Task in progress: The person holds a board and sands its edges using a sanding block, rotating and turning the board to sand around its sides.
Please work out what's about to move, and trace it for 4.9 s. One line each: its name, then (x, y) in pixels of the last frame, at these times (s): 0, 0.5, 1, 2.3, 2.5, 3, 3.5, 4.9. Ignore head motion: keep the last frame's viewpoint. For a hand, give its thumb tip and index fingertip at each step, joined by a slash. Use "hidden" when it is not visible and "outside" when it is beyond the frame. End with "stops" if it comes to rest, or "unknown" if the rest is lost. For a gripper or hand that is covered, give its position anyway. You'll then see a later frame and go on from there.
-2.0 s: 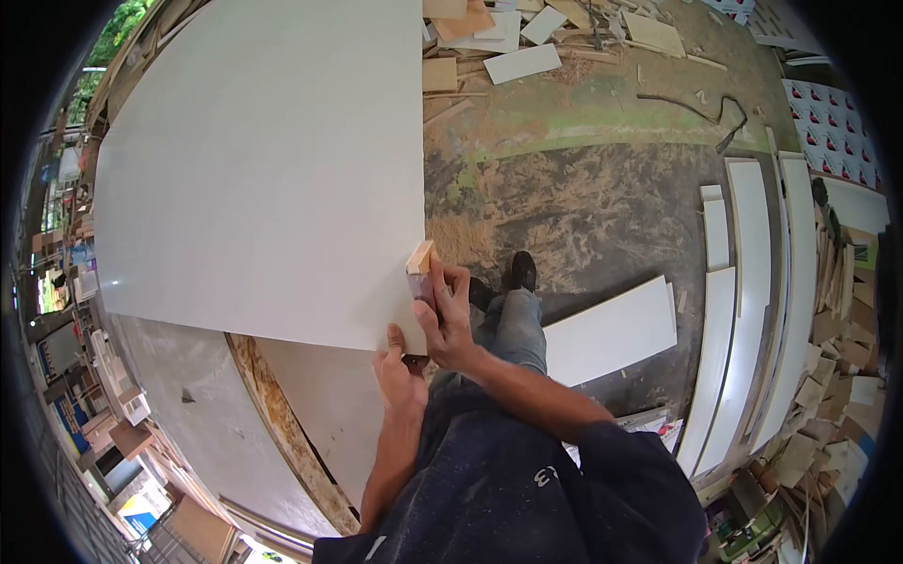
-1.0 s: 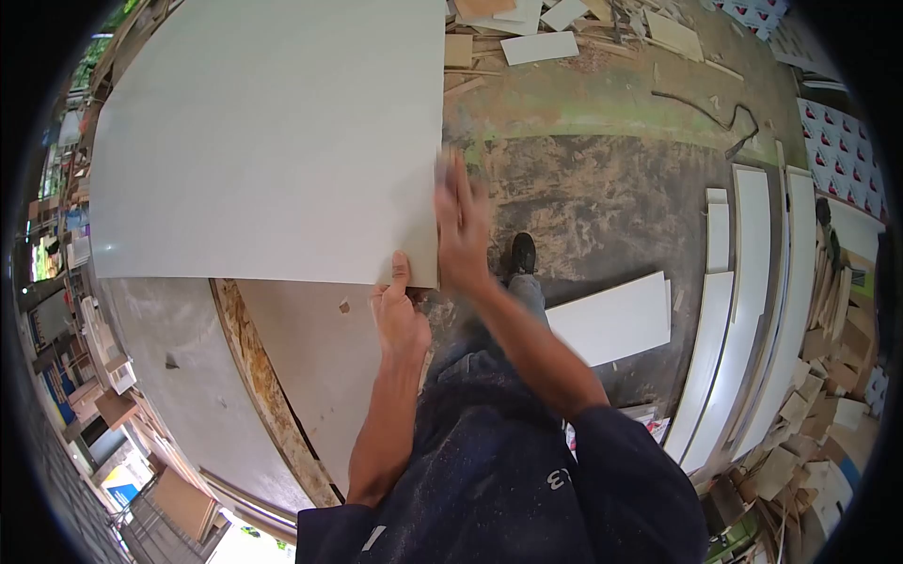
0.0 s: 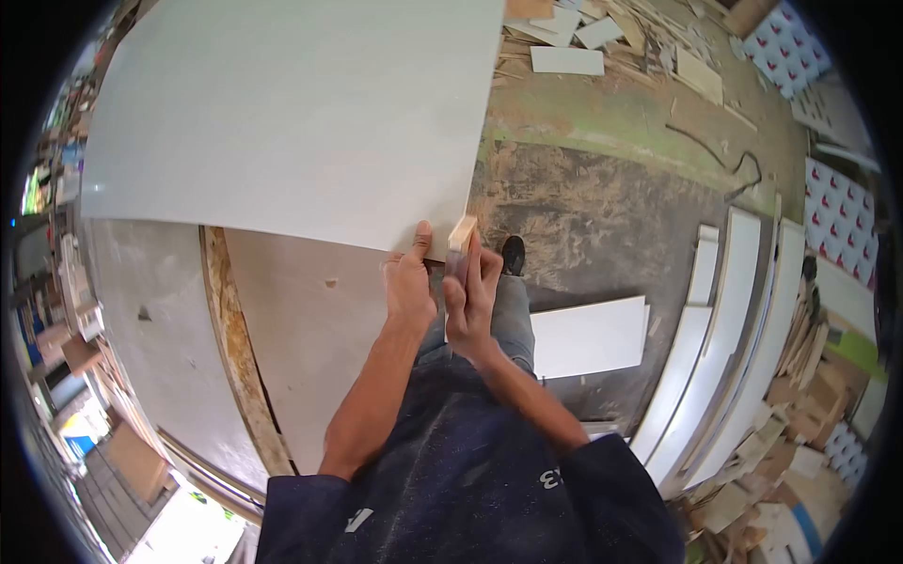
wooden sanding block: (460, 254) (469, 209) (476, 102) (456, 180) (479, 81) (481, 46) (473, 45) (471, 14)
left hand: (424, 221)/(435, 225) (421, 225)/(433, 225) (405, 250)/(416, 250) (415, 240)/(415, 240) (412, 234)/(413, 235) (409, 218)/(408, 221) (407, 203)/(408, 210) (409, 177)/(412, 185)
right hand: (447, 276)/(477, 226) (457, 244)/(480, 198) (465, 106)/(489, 70) (452, 195)/(480, 153) (471, 80)/(493, 58) (470, 54)/(489, 40) (468, 40)/(485, 34) (460, 20)/(480, 10)

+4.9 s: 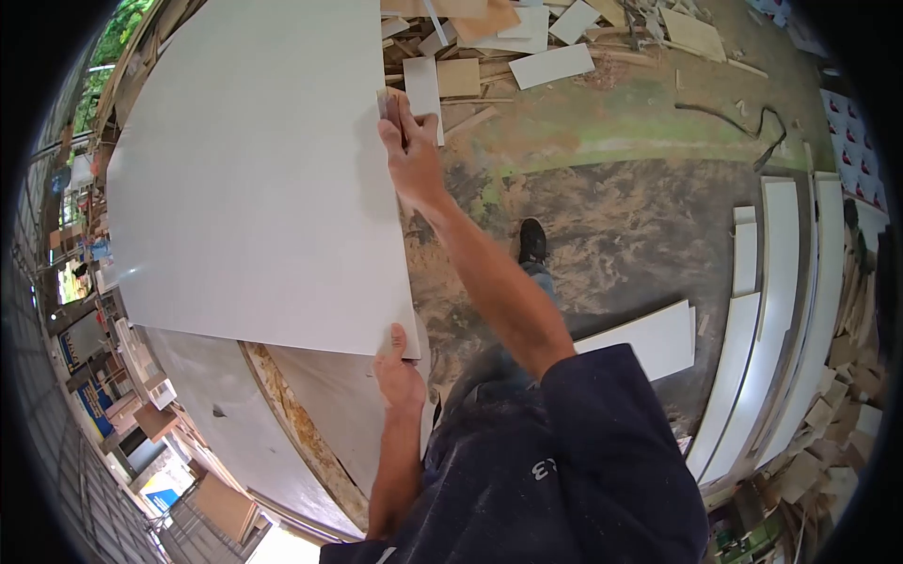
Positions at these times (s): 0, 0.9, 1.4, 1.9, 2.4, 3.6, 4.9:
wooden sanding block: (394, 123) (379, 99) (373, 108) (371, 95) (369, 81) (377, 200) (493, 220)
left hand: (394, 329)/(403, 324) (393, 321)/(401, 314) (393, 317)/(399, 315) (387, 310)/(395, 309) (389, 308)/(394, 306) (375, 281)/(384, 276) (378, 156)/(370, 150)
right hand: (384, 140)/(404, 109) (373, 111)/(390, 86) (364, 112)/(384, 79) (358, 104)/(384, 73) (359, 100)/(374, 78) (369, 208)/(383, 168) (500, 192)/(510, 190)

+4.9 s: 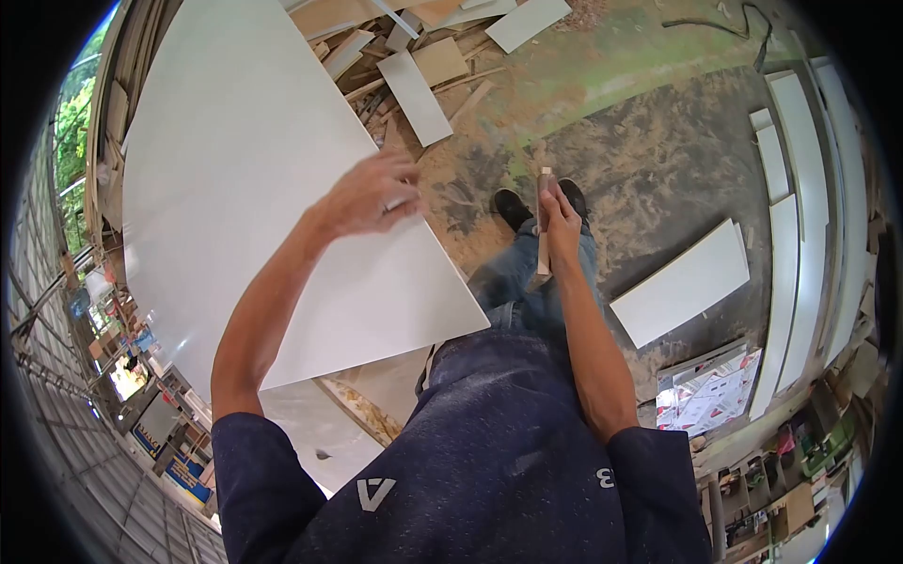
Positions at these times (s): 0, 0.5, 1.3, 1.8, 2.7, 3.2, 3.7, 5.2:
wooden sanding block: (545, 219) (546, 226) (466, 263) (396, 152) (383, 126) (406, 154) (432, 197) (454, 228)
left hand: (419, 206)/(408, 201) (425, 240)/(431, 237) (381, 163)/(389, 153) (305, 141)/(338, 74) (307, 133)/(333, 73) (310, 141)/(338, 78) (310, 133)/(336, 74) (315, 126)/(339, 67)
right hand: (545, 191)/(550, 181) (547, 198)/(552, 189) (462, 282)/(471, 236) (392, 168)/(397, 130) (372, 112)/(361, 122) (392, 140)/(385, 155) (430, 184)/(414, 198) (449, 237)/(446, 202)

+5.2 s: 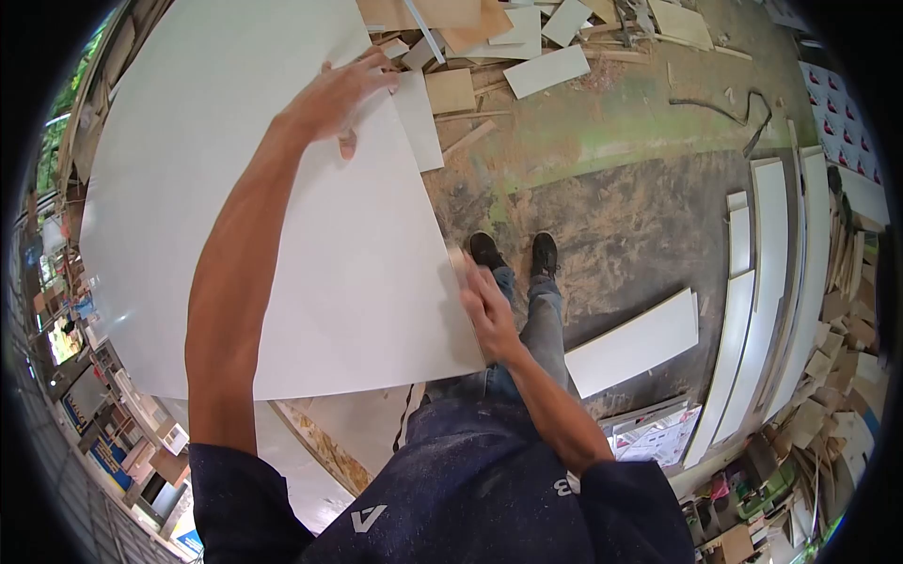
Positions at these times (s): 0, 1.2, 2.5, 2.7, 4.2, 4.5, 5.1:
wooden sanding block: (466, 282) (399, 96) (450, 231) (407, 112) (434, 187) (456, 248) (451, 219)
left hand: (341, 135)/(388, 78) (343, 164)/(358, 64) (352, 158)/(338, 65) (349, 159)/(339, 66) (431, 294)/(415, 263) (437, 296)/(420, 265) (438, 299)/(420, 268)
right hand: (460, 291)/(462, 254) (391, 105)/(398, 81) (448, 251)/(452, 212) (398, 115)/(406, 90) (425, 198)/(431, 162) (449, 256)/(453, 217) (445, 225)/(446, 190)

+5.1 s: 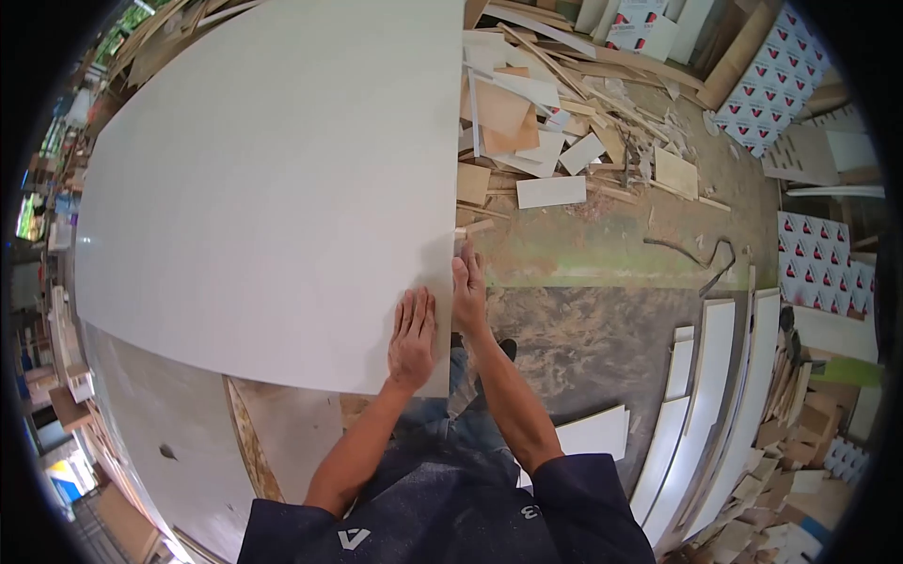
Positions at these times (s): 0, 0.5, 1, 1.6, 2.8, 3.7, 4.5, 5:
wooden sanding block: (463, 268) (460, 288) (466, 276) (466, 152) (464, 94) (466, 15) (464, 87) (464, 52)
left hand: (431, 326)/(428, 295) (430, 325)/(428, 295) (429, 327)/(426, 298) (443, 316)/(435, 286) (455, 180)/(432, 134) (451, 187)/(437, 148) (447, 191)/(434, 150) (446, 201)/(431, 158)
right hand: (459, 269)/(465, 246) (458, 303)/(464, 276) (456, 281)/(466, 253) (456, 162)/(468, 141) (460, 98)/(471, 76) (460, 15)/(470, 8) (460, 85)/(470, 70) (457, 51)/(470, 40)

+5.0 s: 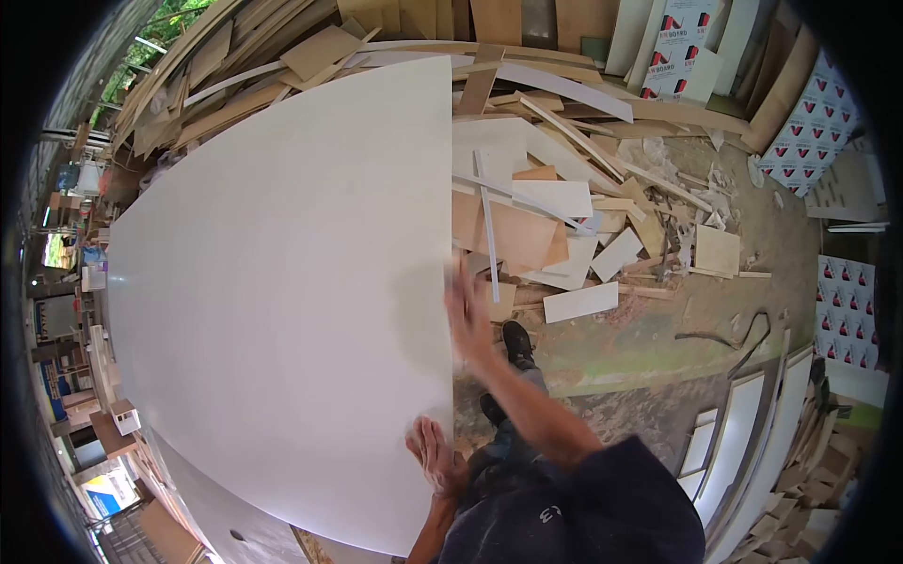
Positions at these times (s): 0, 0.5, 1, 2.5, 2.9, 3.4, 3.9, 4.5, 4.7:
wooden sanding block: (457, 289) (462, 224) (502, 327) (460, 290) (474, 227) (480, 192) (477, 185) (465, 278) (472, 216)
left hand: (451, 454)/(432, 424) (440, 485)/(421, 460) (454, 339)/(436, 296) (432, 448)/(431, 411) (435, 444)/(437, 414) (434, 443)/(438, 411) (431, 444)/(437, 409) (431, 438)/(437, 403) (433, 434)/(438, 407)
right hand: (448, 293)/(465, 258) (464, 197)/(455, 191) (508, 304)/(490, 305) (450, 297)/(472, 263) (465, 218)/(476, 201) (473, 184)/(485, 167) (471, 186)/(482, 169) (455, 277)/(473, 248) (462, 221)/(476, 202)

